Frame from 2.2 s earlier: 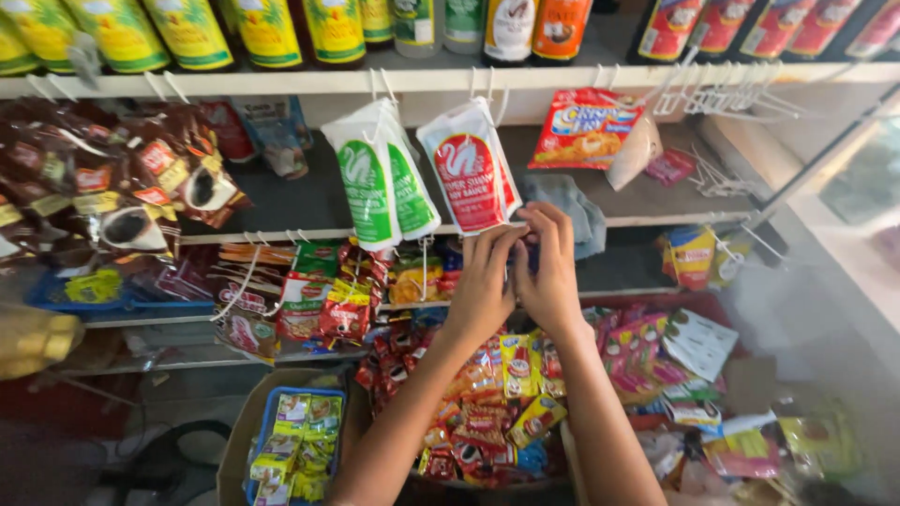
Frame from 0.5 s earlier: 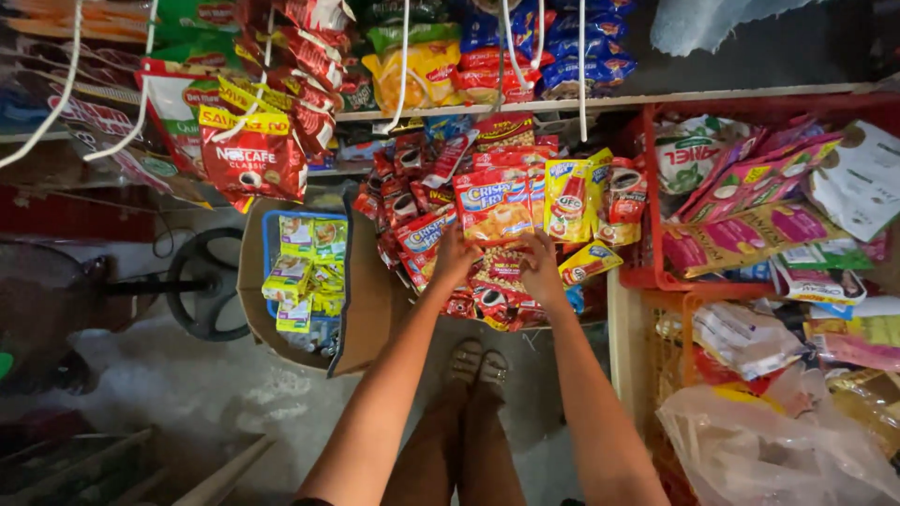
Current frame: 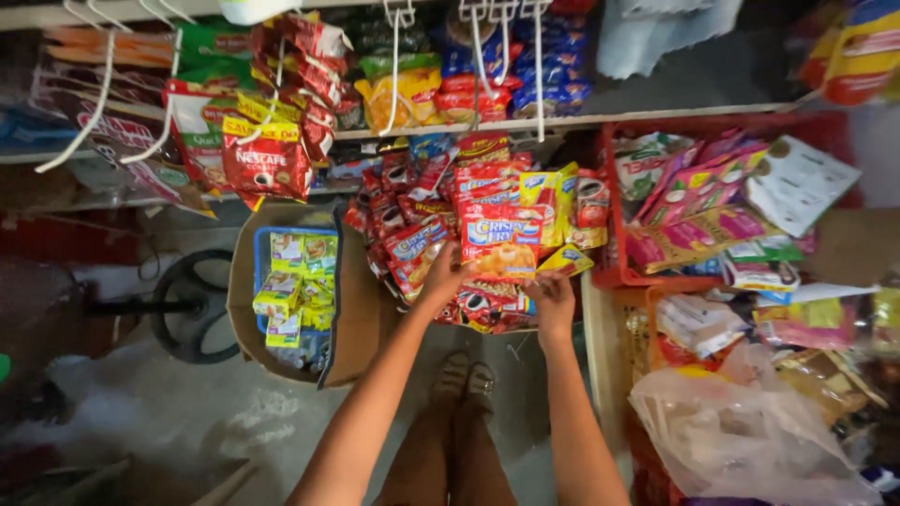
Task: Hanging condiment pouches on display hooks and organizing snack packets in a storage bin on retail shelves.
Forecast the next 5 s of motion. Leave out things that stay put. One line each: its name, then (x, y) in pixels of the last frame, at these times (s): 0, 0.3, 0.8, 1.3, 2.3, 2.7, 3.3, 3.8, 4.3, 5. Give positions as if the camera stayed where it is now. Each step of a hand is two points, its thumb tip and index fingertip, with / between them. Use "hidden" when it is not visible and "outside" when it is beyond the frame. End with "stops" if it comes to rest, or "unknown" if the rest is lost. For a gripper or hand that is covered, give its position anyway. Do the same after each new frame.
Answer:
red Crispy Fry packet: (501, 243) (518, 263) (509, 345) outside outside (552, 504) hidden hidden outside outside
left hand: (476, 262)/(462, 242) (481, 289)/(473, 257) (465, 360)/(477, 300) (498, 467)/(523, 435) outside outside/(520, 490) unknown
right hand: (530, 282)/(544, 274) (558, 295)/(553, 289) (576, 380)/(585, 343) outside outside outside unknown

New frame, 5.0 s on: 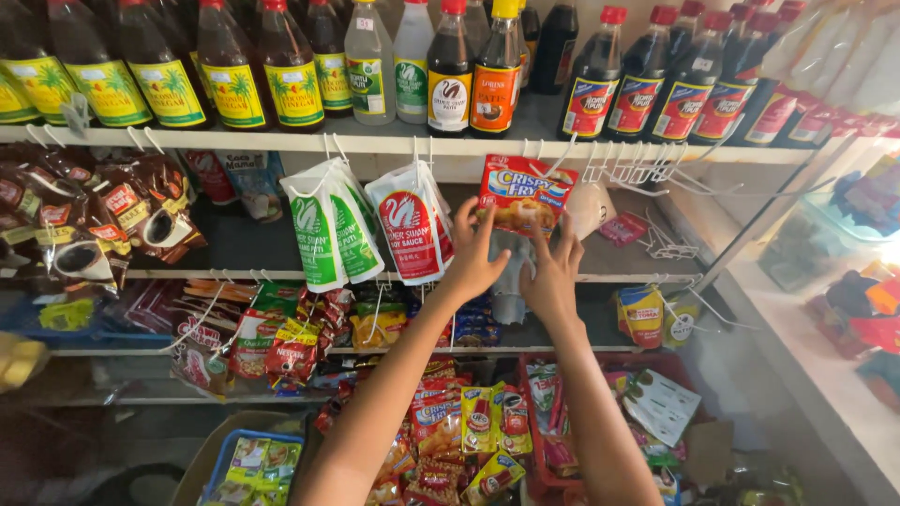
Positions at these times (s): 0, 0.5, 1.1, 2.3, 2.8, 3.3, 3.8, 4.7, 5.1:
red Crispy Fry packet: (437, 423) (437, 423) (437, 423) (419, 436) (398, 450) (425, 445) (485, 400) (511, 390) (482, 431)
left hand: (509, 254)/(491, 200) (476, 386)/(481, 361) outside/(408, 496) (413, 467)/(408, 466) (376, 479)/(378, 464) (390, 481)/(394, 458) (445, 454)/(437, 402) (467, 426)/(451, 368) (457, 388)/(463, 341)
right hand: (528, 269)/(532, 221) (499, 367)/(500, 326) (464, 503)/(464, 470) outside/(420, 468) (440, 482)/(443, 474) (452, 482)/(450, 467) (502, 462)/(511, 422) (533, 428)/(525, 410) (519, 449)/(509, 425)

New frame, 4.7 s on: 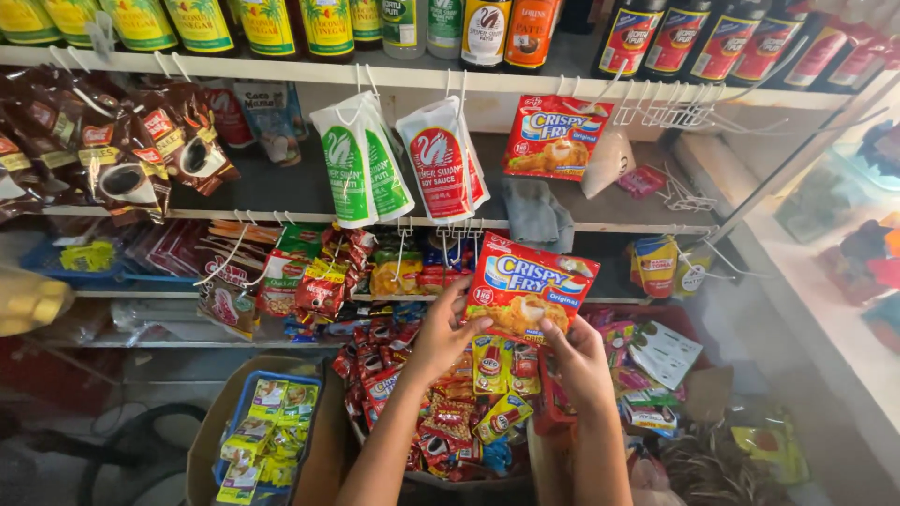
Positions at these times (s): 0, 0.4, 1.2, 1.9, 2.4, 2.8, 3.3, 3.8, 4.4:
red Crispy Fry packet: (529, 291) (507, 318) (500, 313) (507, 310) (591, 190) (606, 117) (596, 128) (561, 156) (558, 135)
left hand: (491, 320)/(478, 276) (491, 279)/(493, 248) (505, 285)/(496, 272) (496, 275)/(480, 269) (563, 153)/(558, 141) (582, 62)/(561, 44) (586, 74)/(578, 53) (544, 119)/(540, 100) (519, 171)/(542, 123)
right hand: (546, 321)/(538, 310) (534, 336)/(525, 321) (516, 305)/(524, 289) (523, 305)/(536, 289) (634, 195)/(638, 168) (653, 128)/(651, 75) (646, 140)/(638, 86) (587, 169)/(590, 121) (566, 182)/(566, 126)

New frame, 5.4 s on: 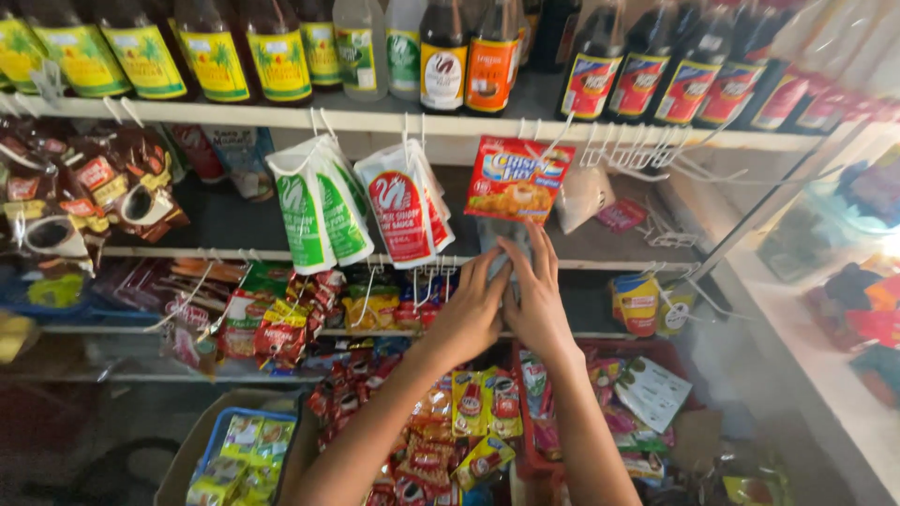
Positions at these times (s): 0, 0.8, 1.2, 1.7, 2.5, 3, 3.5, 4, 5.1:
red Crispy Fry packet: (433, 405) (433, 405) (433, 405) (436, 388) (436, 385) (433, 399) (428, 421) (409, 487) outside
left hand: (494, 317)/(508, 258) (384, 477)/(392, 460) (390, 460)/(391, 453) (428, 403)/(416, 400) (424, 406)/(400, 385) (421, 422)/(414, 406) (398, 458)/(400, 453) outside/(354, 448) outside
right hand: (513, 288)/(503, 240) (446, 471)/(447, 446) (442, 493)/(442, 477) (442, 462)/(444, 444) (457, 421)/(482, 406) (440, 447)/(445, 425) (455, 446)/(446, 441) outside/(451, 494) outside

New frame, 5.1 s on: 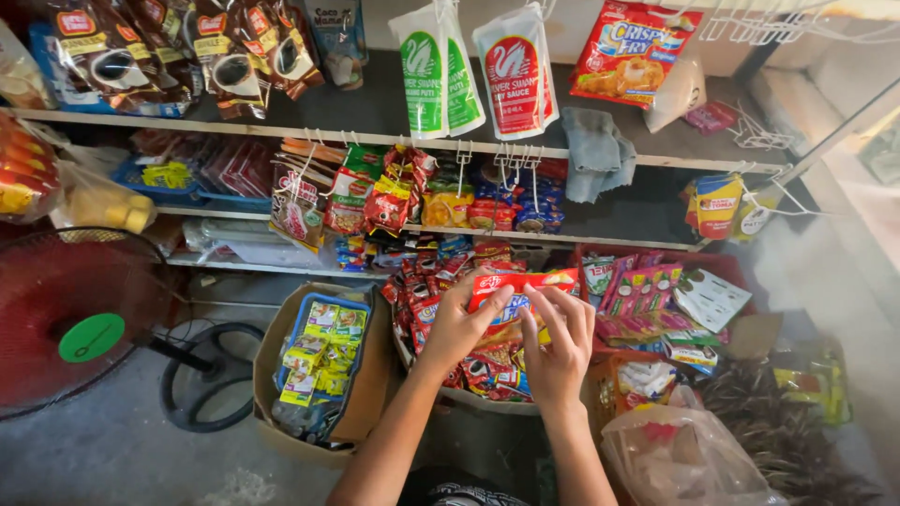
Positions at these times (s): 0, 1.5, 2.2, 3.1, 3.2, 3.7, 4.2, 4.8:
red Crispy Fry packet: (523, 304) (736, 0) outside (649, 39) (650, 34) (630, 68) stops
red Crispy Fry packet: (497, 292) (497, 292) (497, 292) (497, 292) (497, 292) (497, 292) (497, 292) (496, 326)
left hand: (508, 291)/(512, 283) (704, 36)/outside (698, 31)/outside (613, 90)/(603, 29) (616, 101)/(605, 39) (578, 221)/(582, 185) (489, 343)/(487, 326) (487, 308)/(472, 298)
right hand: (521, 310)/(530, 288) (795, 25)/outside (767, 29)/outside (646, 108)/(669, 61) (641, 118)/(668, 72) (576, 223)/(587, 189) (511, 361)/(513, 340) (517, 334)/(522, 312)

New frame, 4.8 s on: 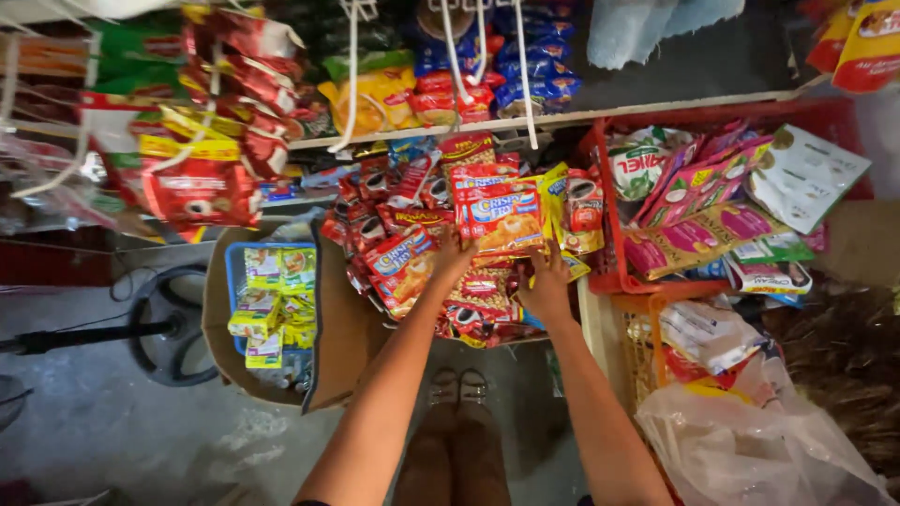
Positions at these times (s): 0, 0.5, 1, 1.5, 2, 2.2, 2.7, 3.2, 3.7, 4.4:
red Crispy Fry packet: (499, 219) (478, 242) (462, 255) (467, 250) (478, 351) (485, 461) outside outside outside outside
left hand: (479, 238)/(456, 219) (459, 253)/(450, 245) (453, 266)/(435, 253) (455, 259)/(414, 237) (427, 412)/(413, 343) outside/(410, 481) outside unknown
right hand: (525, 278)/(530, 246) (498, 303)/(498, 265) (482, 292)/(490, 269) (496, 286)/(497, 282) (533, 414)/(533, 370) outside/(562, 489) unknown

